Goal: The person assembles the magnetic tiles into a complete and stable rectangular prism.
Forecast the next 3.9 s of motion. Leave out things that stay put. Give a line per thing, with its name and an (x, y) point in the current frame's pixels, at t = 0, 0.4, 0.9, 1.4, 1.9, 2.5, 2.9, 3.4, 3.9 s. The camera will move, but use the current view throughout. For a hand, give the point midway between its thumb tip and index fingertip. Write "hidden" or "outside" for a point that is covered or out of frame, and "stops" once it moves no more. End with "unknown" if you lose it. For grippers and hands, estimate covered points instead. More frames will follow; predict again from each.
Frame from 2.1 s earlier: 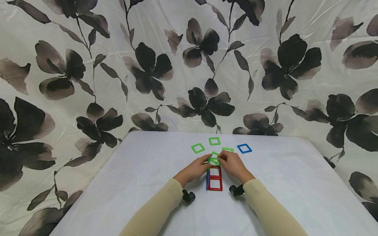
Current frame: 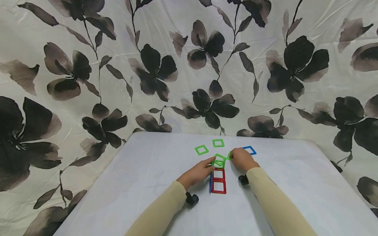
green square magnetic tile: (230, 155) (230, 158) (232, 161) (233, 164) (232, 168) (230, 170) (228, 172) stops
right hand: (225, 159) (224, 160) (225, 161) (224, 161) (223, 162) (223, 163) (222, 164) (220, 163) (218, 163)

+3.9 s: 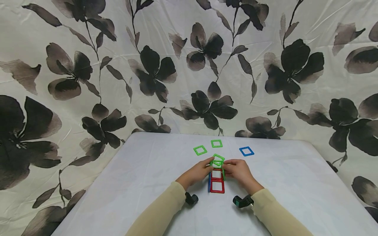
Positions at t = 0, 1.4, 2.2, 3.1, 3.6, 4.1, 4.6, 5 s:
blue square magnetic tile: (246, 151) (246, 151) (246, 151) (245, 152) (245, 152) (245, 155) (243, 157) (243, 158)
right hand: (217, 163) (218, 162) (227, 163) (237, 154) (240, 156) (241, 159) (239, 159) (238, 160)

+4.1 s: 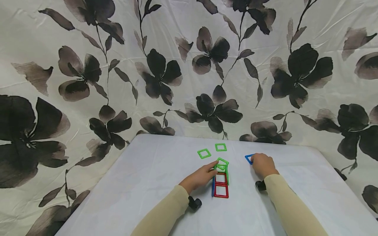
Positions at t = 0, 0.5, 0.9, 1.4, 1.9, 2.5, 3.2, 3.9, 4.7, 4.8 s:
blue square magnetic tile: (250, 159) (248, 161) (247, 162) (246, 165) (245, 168) (245, 176) (241, 182) (236, 186) (231, 191) (230, 191)
right hand: (246, 163) (244, 163) (242, 164) (242, 166) (238, 168) (235, 171) (232, 175) (228, 178) (223, 180) (223, 180)

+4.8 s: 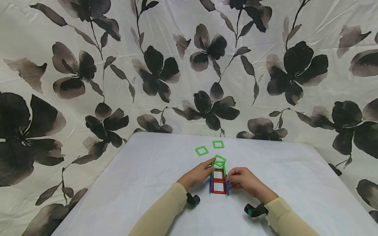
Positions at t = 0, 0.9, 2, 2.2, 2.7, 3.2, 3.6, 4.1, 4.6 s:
red, blue and green magnetic tile structure: hidden (218, 178) (219, 179) (219, 179) (223, 181) (229, 182) (230, 181) (233, 178) (238, 170)
right hand: (220, 176) (219, 176) (218, 172) (218, 171) (225, 163) (226, 161) (229, 162) (234, 162) (243, 158)

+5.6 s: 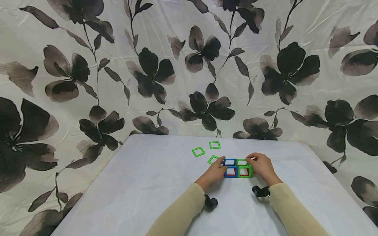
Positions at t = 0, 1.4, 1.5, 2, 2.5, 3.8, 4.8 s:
left hand: (221, 160) (224, 157) (224, 157) (225, 157) (225, 157) (212, 160) (212, 161)
right hand: (240, 158) (247, 158) stops

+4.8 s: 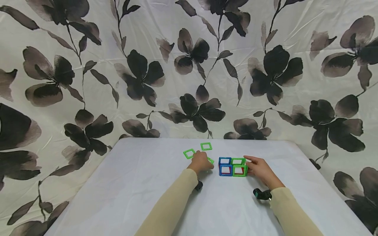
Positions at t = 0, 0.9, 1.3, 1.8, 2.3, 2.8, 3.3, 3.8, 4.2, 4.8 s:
green square magnetic tile: (210, 161) (212, 160) (213, 162) (216, 164) (217, 164) (218, 164) (217, 165) hidden hidden hidden
left hand: (204, 162) (207, 161) (209, 162) (212, 164) (213, 164) (214, 163) (214, 163) (205, 157) (197, 152) (190, 152)

